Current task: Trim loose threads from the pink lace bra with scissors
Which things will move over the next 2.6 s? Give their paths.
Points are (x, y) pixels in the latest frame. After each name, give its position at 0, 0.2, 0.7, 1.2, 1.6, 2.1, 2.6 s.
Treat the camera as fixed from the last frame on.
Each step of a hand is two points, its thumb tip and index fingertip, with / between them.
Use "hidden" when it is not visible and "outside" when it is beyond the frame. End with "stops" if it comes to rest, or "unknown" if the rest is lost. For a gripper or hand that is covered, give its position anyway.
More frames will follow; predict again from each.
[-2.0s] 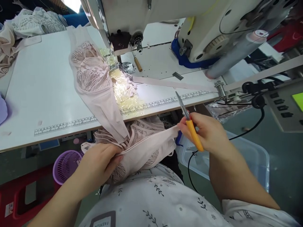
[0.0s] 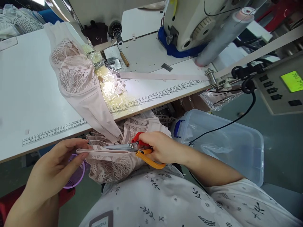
scissors with yellow and red handles: (137, 150) (143, 148) (154, 125) (134, 122) (131, 130) (140, 138) (141, 139)
pink lace bra: (116, 164) (118, 162) (132, 162) (126, 164) (123, 163) (122, 161) (120, 163)
left hand: (85, 151)/(85, 144) (88, 147)/(83, 134) (118, 140)/(113, 117) (122, 142)/(125, 141) (120, 140)/(115, 148) (118, 136)/(115, 142) (117, 139)/(114, 143)
right hand: (145, 154)/(144, 151) (145, 155)/(150, 151) (136, 141)/(138, 132) (117, 147)/(123, 131) (126, 155)/(134, 136) (139, 161)/(151, 139) (135, 154)/(151, 142)

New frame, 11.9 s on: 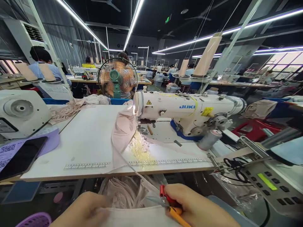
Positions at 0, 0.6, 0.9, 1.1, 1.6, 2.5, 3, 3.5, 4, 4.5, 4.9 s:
scissors with yellow and red handles: (169, 206) (161, 205) (154, 189) (153, 179) (152, 177) (156, 175) (164, 221) (158, 214) (169, 209) (167, 208) (192, 216)
pink lace bra: (133, 216) (147, 213) (159, 221) (159, 218) (163, 216) (160, 215) (146, 217) (144, 218) (149, 214) (153, 224) (159, 221)
left hand: (107, 209)/(104, 221) (148, 215)/(153, 214) (149, 205)/(148, 210) (151, 201)/(145, 207) (152, 200)/(146, 203) (147, 192)/(145, 194) (141, 188)/(139, 194) (143, 188)/(139, 198) (146, 200)/(147, 209) (154, 226)/(152, 218) (144, 217)/(148, 215)
right hand: (176, 214)/(177, 209) (167, 215)/(168, 207) (155, 204)/(160, 195) (156, 199)/(158, 190) (158, 199)/(161, 190) (158, 191)/(163, 184) outside outside (163, 220)/(175, 221) (163, 224)/(167, 222) (182, 215)/(193, 221)

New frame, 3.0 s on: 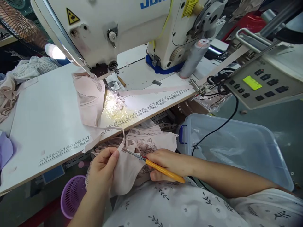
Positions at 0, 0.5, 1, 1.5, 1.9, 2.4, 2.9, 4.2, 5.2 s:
scissors with yellow and red handles: (147, 161) (141, 160) (148, 153) (145, 155) (166, 154) (182, 127) (144, 166) (141, 137) (134, 137)
pink lace bra: (129, 169) (127, 171) (129, 168) (133, 175) (138, 170) (141, 162) (136, 177) (132, 176) (130, 175)
left hand: (118, 151)/(120, 155) (120, 150)/(120, 158) (124, 159)/(127, 165) (136, 173)/(133, 169) (126, 171)/(130, 168) (121, 174)/(126, 171) (127, 170)/(134, 173) (124, 153)/(119, 137) (125, 151)/(127, 151)
right hand: (146, 180)/(156, 169) (139, 177)/(152, 166) (142, 167)/(155, 159) (141, 172)/(146, 167) (157, 158)/(168, 157) (168, 133)/(176, 134) (153, 169)/(145, 165) (128, 156)/(130, 145) (120, 151)/(124, 141)

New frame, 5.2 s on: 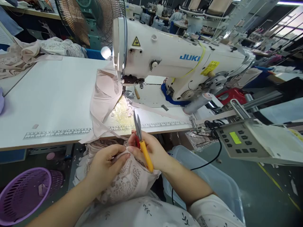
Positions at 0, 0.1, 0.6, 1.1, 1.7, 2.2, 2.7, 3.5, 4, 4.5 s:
scissors with yellow and red handles: (142, 143) (143, 141) (138, 163) (135, 166) (135, 170) (154, 166) (167, 156) (145, 159) (145, 160) (144, 161)
pink lace bra: (127, 177) (124, 174) (117, 174) (114, 174) (114, 176) (113, 173) (122, 173) (119, 181) (117, 183) (116, 181)
left hand: (127, 153)/(129, 154) (123, 151)/(124, 152) (109, 146)/(104, 142) (107, 146)/(101, 143) (104, 151)/(97, 151) (89, 148)/(84, 147) (111, 151)/(111, 151) (124, 154)/(118, 161) (128, 157)/(117, 164) (129, 159)/(123, 164)
right hand: (127, 151)/(131, 143) (128, 152)/(132, 144) (132, 170)/(135, 162) (134, 171)/(143, 167) (137, 175)/(144, 170) (153, 168)/(159, 169) (156, 159)/(161, 155) (142, 175)/(154, 162) (145, 182)/(153, 164) (144, 180)/(152, 166)

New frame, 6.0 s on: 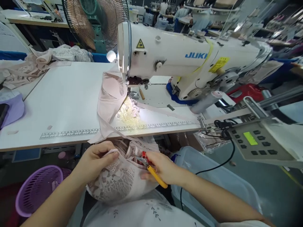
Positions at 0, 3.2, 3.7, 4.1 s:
scissors with yellow and red handles: (149, 166) (168, 158) (179, 169) (163, 156)
pink lace bra: (118, 177) (114, 172) (90, 215) (132, 173)
left hand: (118, 151)/(113, 159) (77, 151)/(71, 152) unknown
right hand: (140, 177)/(148, 167) (157, 161)/(160, 158) (162, 176)/(168, 173) (156, 163)/(160, 158)

